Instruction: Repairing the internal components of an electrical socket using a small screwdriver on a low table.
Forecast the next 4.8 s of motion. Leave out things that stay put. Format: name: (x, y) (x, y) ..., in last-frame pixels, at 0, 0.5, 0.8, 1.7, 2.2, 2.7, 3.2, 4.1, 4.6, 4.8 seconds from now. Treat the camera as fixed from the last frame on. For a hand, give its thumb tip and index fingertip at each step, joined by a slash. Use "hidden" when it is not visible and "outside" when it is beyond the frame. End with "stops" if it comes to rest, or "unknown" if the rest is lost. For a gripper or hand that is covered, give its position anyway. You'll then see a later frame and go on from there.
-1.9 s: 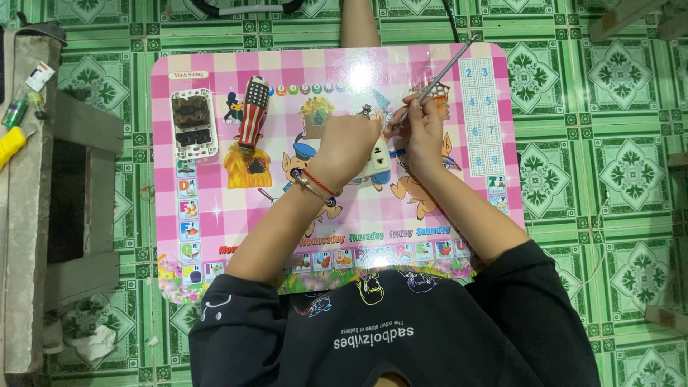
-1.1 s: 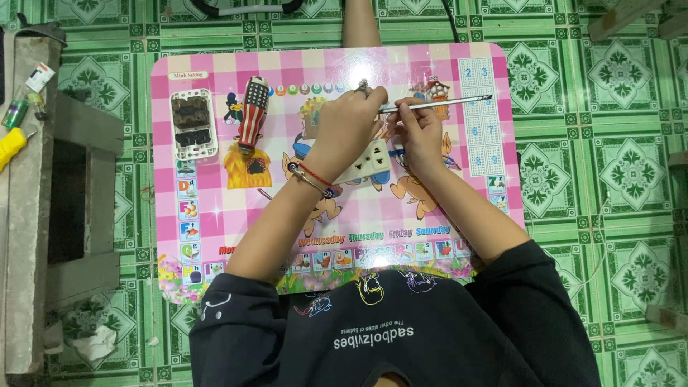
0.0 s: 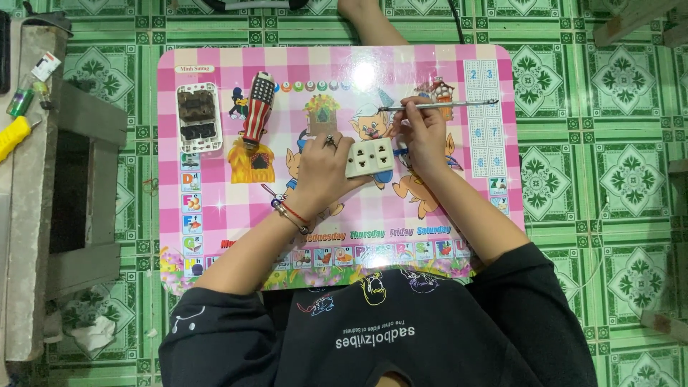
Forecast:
thin metal screwdriver shaft: (440, 104) (441, 105) (442, 102) (443, 102) (444, 102) (444, 101) (443, 101) (425, 110) (422, 113) (420, 114)
cream socket cover plate: (360, 158) (315, 116) (320, 111) (366, 157) (363, 158) stops
left hand: (373, 177)/(352, 141) (323, 128)/(321, 119) (319, 127)/(322, 120) (374, 173)/(364, 133) (374, 175)/(362, 135) (373, 175)/(359, 136) (371, 171)/(358, 130) (369, 174)/(359, 134) stops
right hand: (410, 103)/(403, 102) (411, 102)/(404, 102) (413, 99)/(406, 100) (417, 100)/(407, 101) (416, 100)/(406, 102) (416, 99)/(405, 101) (417, 100)/(406, 102) (407, 115)/(398, 127) (401, 118)/(395, 131) (399, 118)/(393, 133)

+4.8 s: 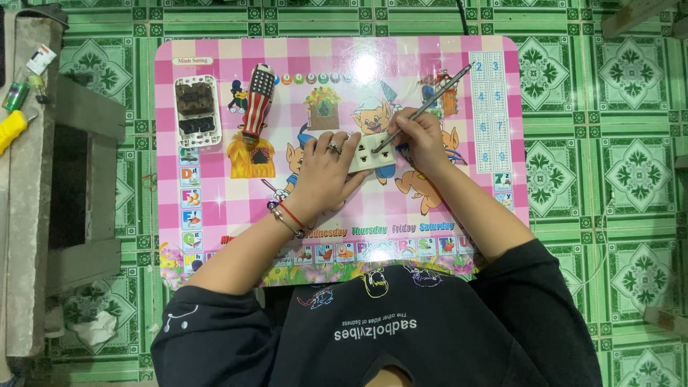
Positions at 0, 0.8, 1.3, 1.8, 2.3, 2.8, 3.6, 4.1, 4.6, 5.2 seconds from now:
thin metal screwdriver shaft: (423, 109) (418, 100) (423, 96) (418, 101) (407, 118) (387, 127) (380, 126) (385, 131) (387, 121) (382, 125)
cream socket cover plate: (361, 154) (365, 152) (365, 152) (363, 153) (361, 159) (356, 171) stops
left hand: (369, 172)/(359, 132) (371, 170)/(375, 147) (369, 169)/(374, 149) (369, 170)/(368, 146) (373, 176)/(366, 141) (386, 143)/(390, 129) (383, 142)/(394, 134) (385, 144)/(385, 138) stops
right hand: (401, 114)/(394, 129) (389, 115)/(386, 130) (402, 105)/(391, 123) (390, 114)/(386, 130) (371, 122)/(387, 142) (359, 137)/(373, 144) (364, 144)/(365, 139) (364, 142)/(368, 144) (368, 139)/(371, 143) (366, 139)/(375, 148)

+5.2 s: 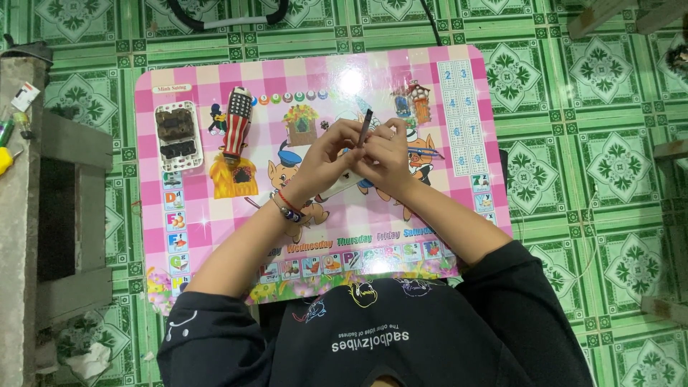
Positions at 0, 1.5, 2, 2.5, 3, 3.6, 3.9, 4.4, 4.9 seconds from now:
thin metal screwdriver shaft: (362, 135) (366, 143) (367, 143) (363, 139) (357, 143) (354, 138) (362, 143) (363, 150) (366, 140)

